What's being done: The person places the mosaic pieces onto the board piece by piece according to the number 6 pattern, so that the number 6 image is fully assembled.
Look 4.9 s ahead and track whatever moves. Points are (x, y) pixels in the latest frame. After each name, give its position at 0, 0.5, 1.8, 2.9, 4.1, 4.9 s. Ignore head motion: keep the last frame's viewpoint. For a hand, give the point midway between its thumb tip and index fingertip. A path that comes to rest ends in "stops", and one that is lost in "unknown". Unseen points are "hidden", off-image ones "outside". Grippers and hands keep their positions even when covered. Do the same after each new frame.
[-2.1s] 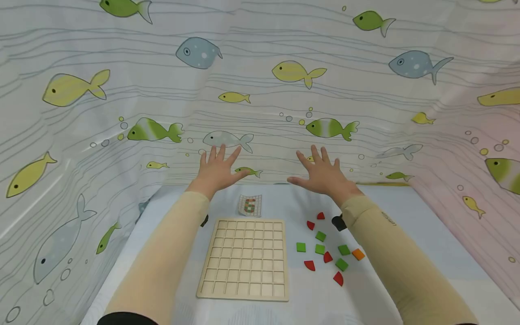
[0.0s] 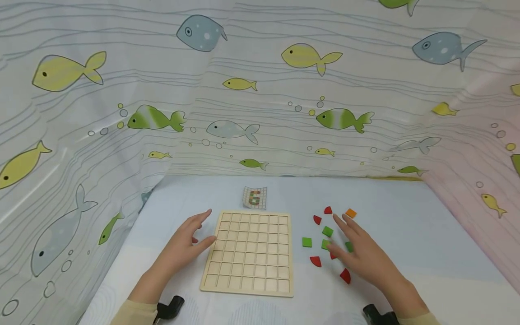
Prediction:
red quarter-circle mosaic piece: (345, 275) hidden (345, 272) (323, 252) (268, 227) (262, 228)
left hand: (209, 225) (208, 245) (207, 253) stops
right hand: (327, 232) (327, 250) (339, 279) (317, 256) (261, 232) (254, 235)

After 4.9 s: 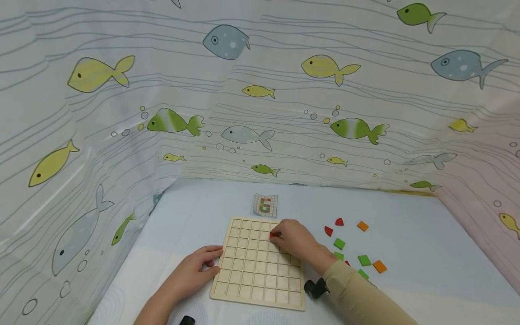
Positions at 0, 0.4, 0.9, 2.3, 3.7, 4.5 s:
right hand: (265, 241) (267, 241) (279, 236) (351, 255) (376, 270) (366, 264)

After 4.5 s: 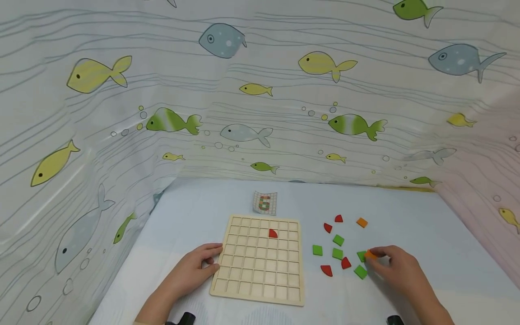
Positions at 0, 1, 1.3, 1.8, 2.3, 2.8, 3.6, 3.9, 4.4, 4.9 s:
orange square mosaic piece: (371, 256) (326, 241) (308, 236) (284, 233) (270, 232) (263, 233) stops
right hand: (364, 260) (321, 244) (303, 239) (278, 236) (264, 235) (258, 237) (256, 237) (258, 235) (274, 228) (294, 223)

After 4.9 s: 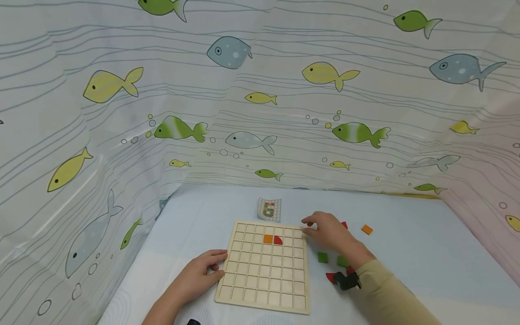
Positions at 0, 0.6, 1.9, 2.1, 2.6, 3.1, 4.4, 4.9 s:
red quarter-circle mosaic piece: (344, 225) hidden (343, 226) (343, 226) (342, 228) (337, 225) (280, 229) (264, 232)
right hand: (298, 229) (317, 226) (341, 228) (340, 229) (340, 232) (334, 229) (276, 233) (259, 236)

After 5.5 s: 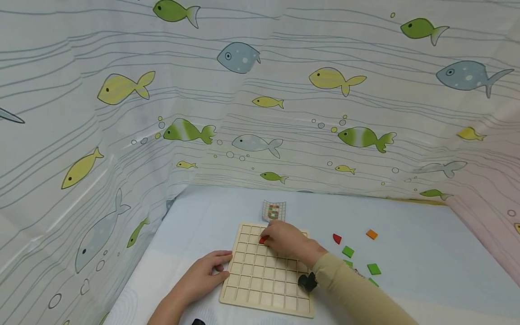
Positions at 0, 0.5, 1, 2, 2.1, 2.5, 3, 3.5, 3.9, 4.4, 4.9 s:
green square mosaic piece: (374, 282) (374, 282) (374, 282) (374, 282) (374, 282) (374, 282) (374, 282) (374, 282) (375, 281) (376, 281) (364, 273)
right hand: (258, 243) (257, 245) (258, 244) (302, 247) (308, 249) (330, 257) (352, 270) (364, 282) (366, 286) (367, 286) (355, 277)

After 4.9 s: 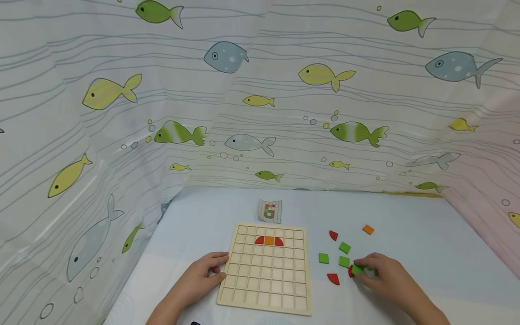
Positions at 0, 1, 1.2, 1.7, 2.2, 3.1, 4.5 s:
green square mosaic piece: (357, 269) (302, 256) (296, 253) (278, 248) (264, 248) (257, 251) (258, 248)
right hand: (351, 273) (296, 258) (289, 254) (272, 250) (257, 251) (250, 254) (320, 238)

